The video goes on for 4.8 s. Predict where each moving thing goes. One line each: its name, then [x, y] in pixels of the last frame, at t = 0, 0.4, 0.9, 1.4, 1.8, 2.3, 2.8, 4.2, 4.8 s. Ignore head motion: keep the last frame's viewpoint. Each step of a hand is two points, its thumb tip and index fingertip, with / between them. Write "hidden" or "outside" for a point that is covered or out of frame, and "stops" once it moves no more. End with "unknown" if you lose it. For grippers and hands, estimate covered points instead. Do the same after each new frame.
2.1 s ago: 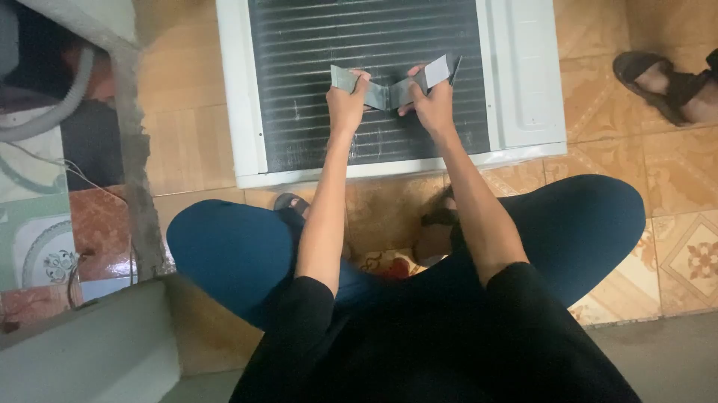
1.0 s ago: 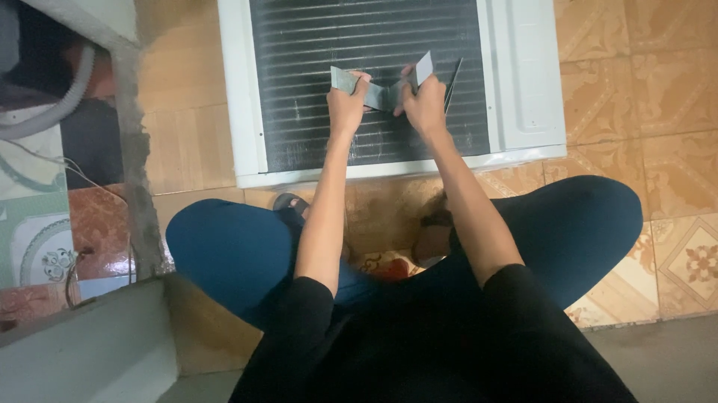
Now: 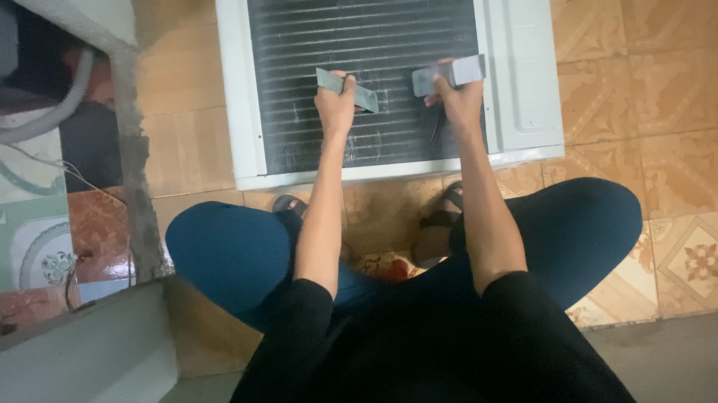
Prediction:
plain grey-green metal plate: [348, 91] [343, 90] [345, 90] [347, 90] [347, 90] [346, 91] [346, 92] [314, 137] [310, 138]
grey metal plate with white label: [448, 76] [424, 100] [420, 90] [424, 88] [420, 89] [421, 90] [423, 89] [373, 137] [370, 133]
left hand: [351, 80]/[346, 75] [346, 79]/[347, 78] [349, 78]/[351, 76] [352, 81]/[354, 77] [352, 79]/[354, 77] [351, 80]/[353, 77] [352, 80]/[354, 78] [326, 121]/[315, 129] [317, 125]/[316, 129]
right hand: [435, 80]/[441, 64] [409, 112]/[413, 99] [416, 82]/[410, 72] [423, 80]/[421, 75] [419, 81]/[417, 76] [420, 82]/[418, 77] [422, 81]/[418, 77] [357, 146]/[361, 128] [359, 139]/[357, 128]

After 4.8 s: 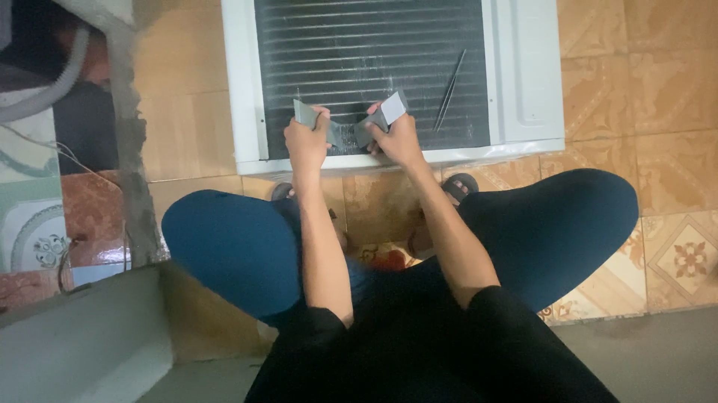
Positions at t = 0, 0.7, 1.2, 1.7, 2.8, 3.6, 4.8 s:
plain grey-green metal plate: [317, 123] [323, 121] [324, 120] [330, 119] [333, 118] [332, 118] [317, 116]
grey metal plate with white label: [380, 119] [377, 116] [361, 99] [385, 122] [381, 123] [381, 120] [409, 92]
left hand: [325, 109]/[323, 113] [333, 109]/[331, 113] [337, 113]/[339, 110] [344, 104]/[325, 110] [347, 104]/[329, 111] [346, 105]/[328, 111] [324, 108]/[328, 104]
right hand: [369, 125]/[367, 114] [367, 123]/[365, 113] [362, 106]/[356, 91] [370, 128]/[373, 116] [366, 129]/[369, 117] [370, 124]/[372, 114] [392, 92]/[405, 77]

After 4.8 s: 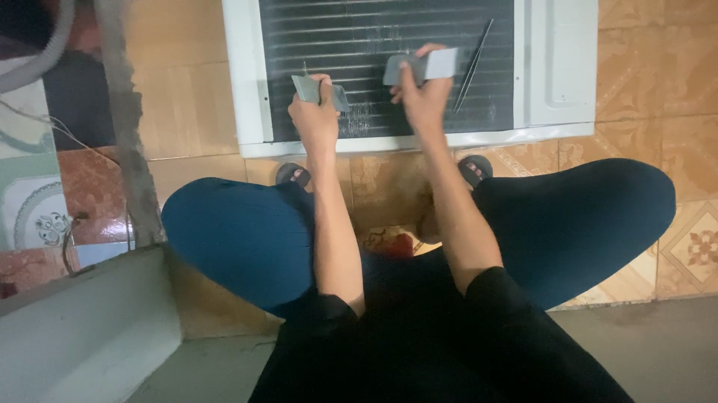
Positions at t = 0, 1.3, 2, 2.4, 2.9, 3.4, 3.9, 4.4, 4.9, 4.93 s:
plain grey-green metal plate: [320, 93] [365, 97] stops
grey metal plate with white label: [421, 67] [426, 98] [419, 101] [432, 94] [424, 98] [421, 97] [413, 93] [464, 94] [453, 105] [453, 105]
left hand: [328, 83]/[331, 78] [373, 94]/[378, 92] stops
right hand: [402, 67]/[418, 50] [414, 103]/[418, 87] [407, 101]/[408, 90] [417, 97]/[424, 83] [411, 104]/[413, 89] [410, 107]/[407, 91] [402, 101]/[401, 88] [444, 94]/[457, 85] [435, 108]/[441, 100] [435, 109]/[439, 101]

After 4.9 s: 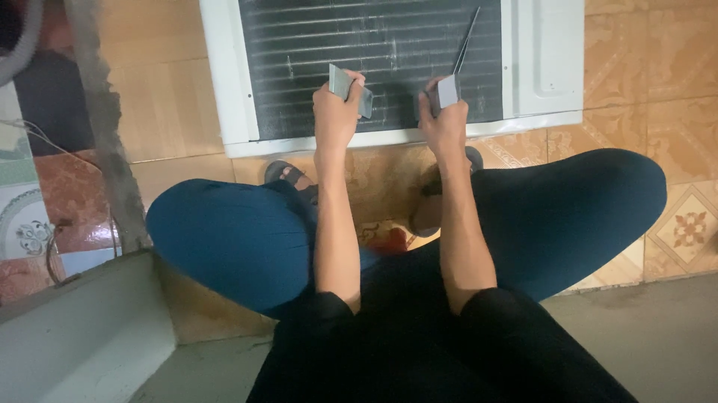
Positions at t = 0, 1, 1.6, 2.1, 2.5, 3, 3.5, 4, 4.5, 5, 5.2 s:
grey metal plate with white label: [441, 95] [427, 37] [425, 35] [421, 33] [423, 35] [422, 23] [427, 31] [424, 33] [424, 20] [413, 11] [410, 6]
right hand: [423, 99]/[427, 90] [412, 45]/[414, 33] [410, 40]/[414, 26] [407, 46]/[408, 31] [408, 43]/[412, 29] [409, 28]/[410, 15] [413, 33]/[419, 23] [411, 37]/[413, 24] [411, 31]/[413, 16] [406, 23]/[402, 13] [408, 17]/[403, 5]

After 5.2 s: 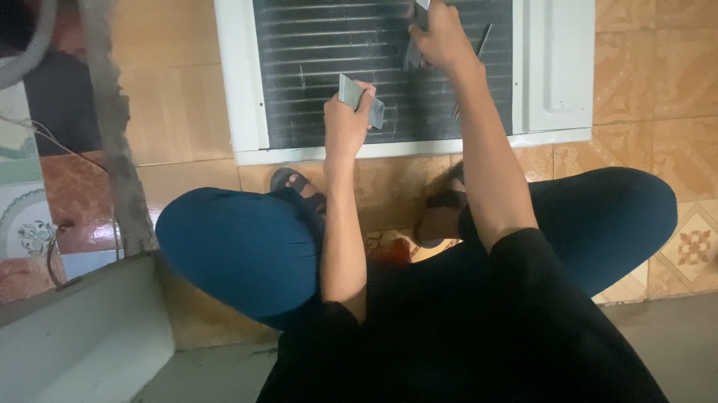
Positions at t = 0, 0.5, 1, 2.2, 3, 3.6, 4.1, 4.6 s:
plain grey-green metal plate: [360, 100] [360, 99] [360, 99] [361, 99] [334, 101] [334, 102] [337, 98] [323, 96]
grey metal plate with white label: [420, 19] [427, 37] [423, 23] [427, 41] [424, 99] [388, 116] [379, 116] [392, 103]
left hand: [371, 93]/[375, 90] [370, 94]/[374, 91] [371, 94]/[375, 90] [371, 93]/[375, 90] [343, 98]/[349, 97] [346, 95]/[345, 95] [344, 96]/[351, 94] [331, 83]/[336, 76]
right hand: [417, 30]/[413, 17] [415, 40]/[413, 33] [416, 34]/[414, 26] [422, 58]/[414, 49] [399, 103]/[412, 89] [369, 123]/[374, 110] [364, 124]/[365, 108] [371, 94]/[379, 86]

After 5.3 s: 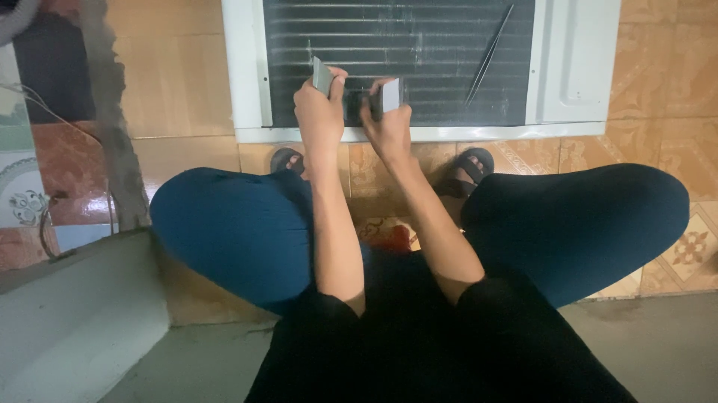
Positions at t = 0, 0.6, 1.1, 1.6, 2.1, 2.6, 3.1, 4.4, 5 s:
plain grey-green metal plate: [326, 83] [317, 79] [301, 96] [309, 90] [296, 89] [331, 88] [335, 84] stops
grey metal plate with white label: [385, 98] [382, 79] [371, 98] [348, 96] [415, 86] [423, 100] [416, 98] [414, 89] [410, 91]
left hand: [338, 82]/[345, 78] [331, 63]/[334, 54] [313, 86]/[315, 86] [321, 86]/[320, 82] [309, 75]/[311, 72] [341, 78]/[346, 75] [350, 75]/[352, 75] stops
right hand: [365, 104]/[371, 90] [370, 70]/[373, 63] [355, 109]/[360, 94] [337, 108]/[344, 86] [396, 87]/[406, 78] [410, 108]/[408, 94] [396, 103]/[397, 93] [400, 100]/[398, 87] [396, 100]/[395, 87]

